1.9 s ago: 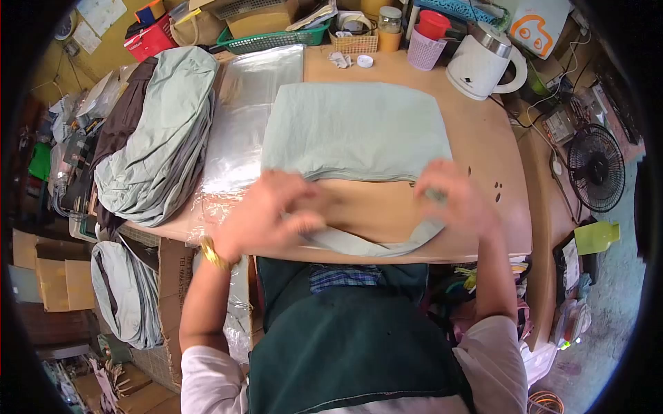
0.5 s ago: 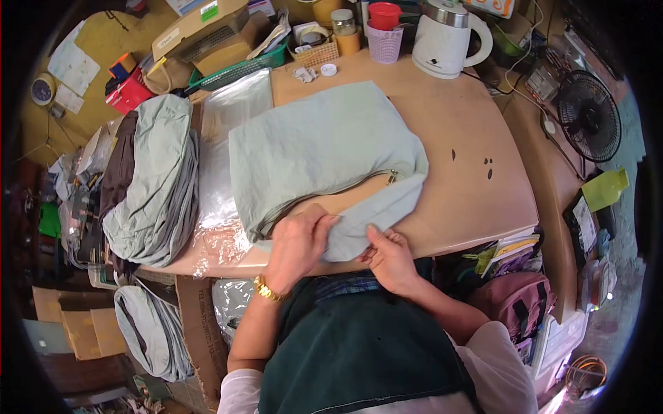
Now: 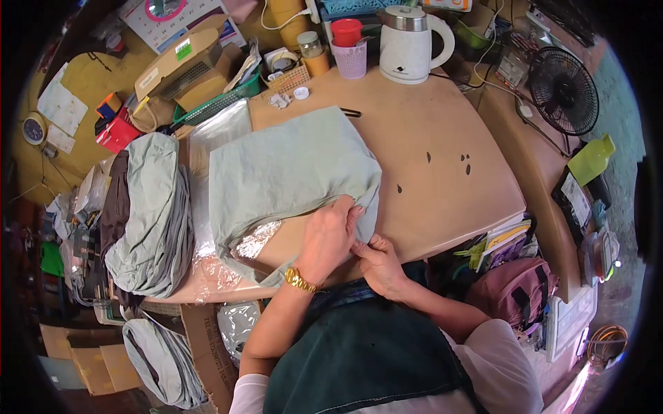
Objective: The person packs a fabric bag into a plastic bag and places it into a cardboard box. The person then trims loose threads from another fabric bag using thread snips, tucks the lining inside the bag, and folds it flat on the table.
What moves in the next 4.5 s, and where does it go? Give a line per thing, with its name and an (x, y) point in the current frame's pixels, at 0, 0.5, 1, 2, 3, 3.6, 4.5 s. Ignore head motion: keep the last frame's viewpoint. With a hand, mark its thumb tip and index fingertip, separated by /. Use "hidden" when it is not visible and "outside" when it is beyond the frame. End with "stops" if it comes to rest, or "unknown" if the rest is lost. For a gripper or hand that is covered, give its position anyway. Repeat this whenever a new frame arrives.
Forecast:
pale green fabric shoulder bag: (290, 171) (286, 174) (281, 176) (269, 180) (286, 179) (279, 181) (277, 183)
left hand: (359, 209)/(348, 212) (359, 213)/(344, 219) (350, 211)/(337, 219) (334, 208)/(322, 202) (312, 249)/(299, 247) (314, 292)/(309, 281) (276, 244)/(299, 246)
right hand: (355, 240)/(350, 237) (369, 210)/(363, 219) (360, 213)/(352, 216) (337, 225)/(332, 217) (353, 210)/(347, 200) (329, 222)/(331, 208) (295, 229)/(287, 224)

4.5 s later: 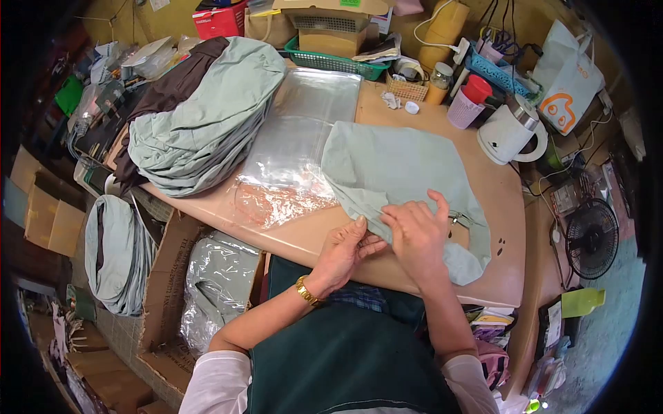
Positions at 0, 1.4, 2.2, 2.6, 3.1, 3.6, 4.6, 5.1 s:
pale green fabric shoulder bag: (399, 171) (390, 238) (394, 189) (396, 189) (392, 194) (393, 208) (379, 199) (431, 206)
left hand: (361, 219)/(379, 232) (340, 170)/(336, 175) (306, 219)/(308, 209) (318, 206)/(323, 190) (319, 197)/(314, 192) (317, 204)/(312, 198) (455, 228)/(449, 223) (357, 201)/(346, 191)
right hand: (389, 217)/(391, 209) (461, 221)/(463, 217) (466, 250)/(466, 243) (461, 227)/(466, 221) (451, 216)/(455, 216) (465, 212)/(462, 216) (449, 232)/(454, 231) (371, 217)/(375, 207)

